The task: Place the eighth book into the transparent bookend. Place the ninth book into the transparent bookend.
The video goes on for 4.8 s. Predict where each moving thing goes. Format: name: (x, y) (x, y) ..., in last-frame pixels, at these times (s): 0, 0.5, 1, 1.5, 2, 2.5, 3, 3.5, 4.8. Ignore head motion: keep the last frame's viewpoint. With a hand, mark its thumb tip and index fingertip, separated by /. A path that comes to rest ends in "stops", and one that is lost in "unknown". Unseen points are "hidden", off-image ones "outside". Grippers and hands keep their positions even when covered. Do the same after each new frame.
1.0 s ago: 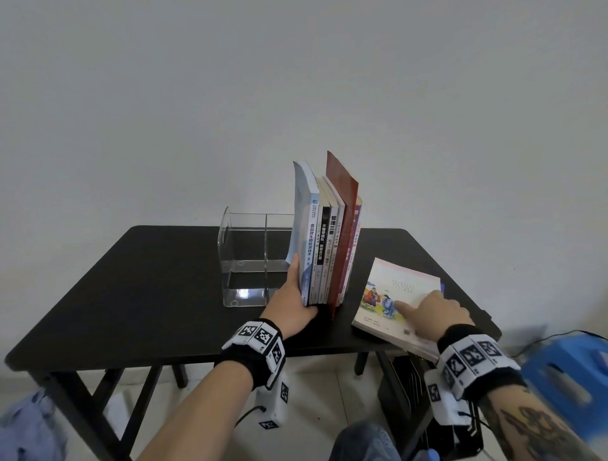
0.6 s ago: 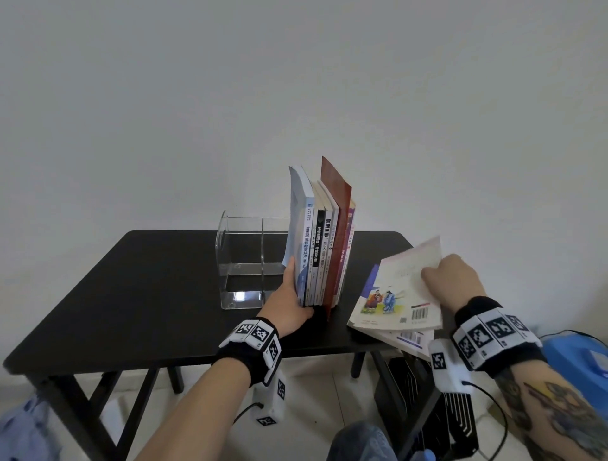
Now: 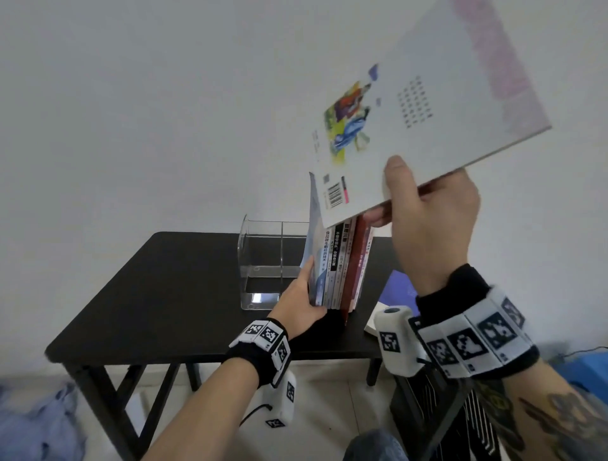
white book with cartoon illustration: (423, 114) (304, 220) (329, 243) (321, 241) stops
purple and white book: (394, 297) (394, 297) (394, 297) (394, 297) (419, 302) (491, 163) (344, 142) (303, 233) (314, 239)
left hand: (337, 310)/(315, 253) (326, 307)/(299, 257) (338, 308)/(320, 256) (328, 269)/(311, 252) (322, 266)/(316, 253) (328, 262)/(325, 251) (329, 282)/(307, 257) (314, 298)/(307, 276) (321, 303)/(302, 257)
right hand: (398, 156)/(384, 182) (313, 249)/(316, 234) (342, 276)/(346, 264) (402, 313)/(432, 311) (414, 310)/(427, 313) (459, 195)/(481, 185) (330, 202)/(341, 237) (297, 263)/(310, 258) (302, 288)/(307, 287)

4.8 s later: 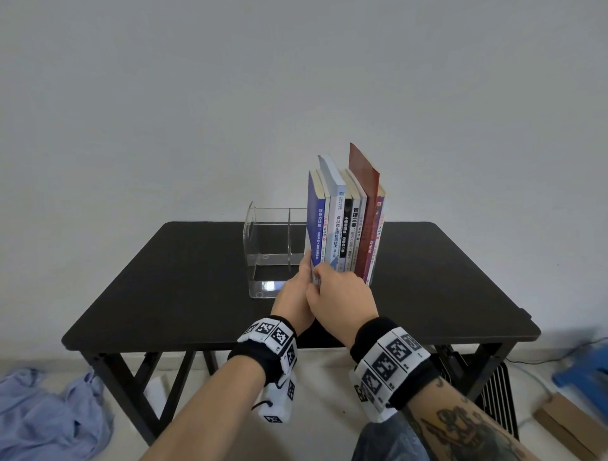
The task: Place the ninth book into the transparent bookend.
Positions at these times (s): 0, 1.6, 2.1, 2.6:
white book with cartoon illustration: (326, 223) (190, 202) hidden hidden
purple and white book: (315, 223) (196, 206) (171, 204) (171, 205)
transparent bookend: (277, 252) (188, 221) (165, 215) (168, 215)
row of assorted books: (352, 221) (249, 203) (221, 196) (222, 197)
left hand: (331, 291)/(310, 243) (187, 229)/(175, 222) (164, 220)/(156, 213) (168, 229)/(157, 217)
right hand: (310, 276)/(315, 275) (236, 249)/(264, 224) unknown

